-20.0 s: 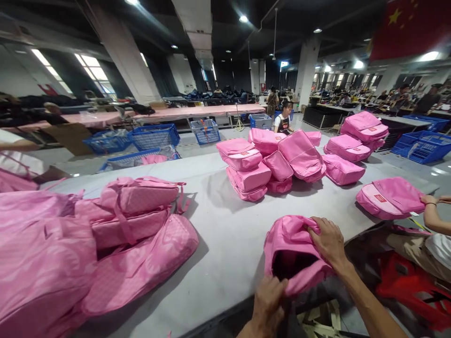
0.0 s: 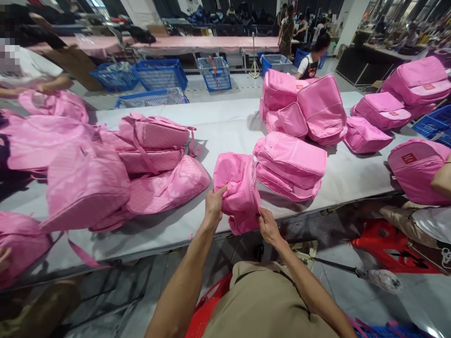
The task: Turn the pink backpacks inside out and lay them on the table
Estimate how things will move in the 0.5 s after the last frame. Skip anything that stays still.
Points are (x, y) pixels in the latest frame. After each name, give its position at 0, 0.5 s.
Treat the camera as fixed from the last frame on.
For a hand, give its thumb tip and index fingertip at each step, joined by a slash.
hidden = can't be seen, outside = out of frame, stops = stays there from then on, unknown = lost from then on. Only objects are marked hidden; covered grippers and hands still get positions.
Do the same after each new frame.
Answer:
left hand: (229, 184)/(226, 187) (235, 189)/(234, 191)
right hand: (259, 216)/(254, 209) (262, 204)/(260, 191)

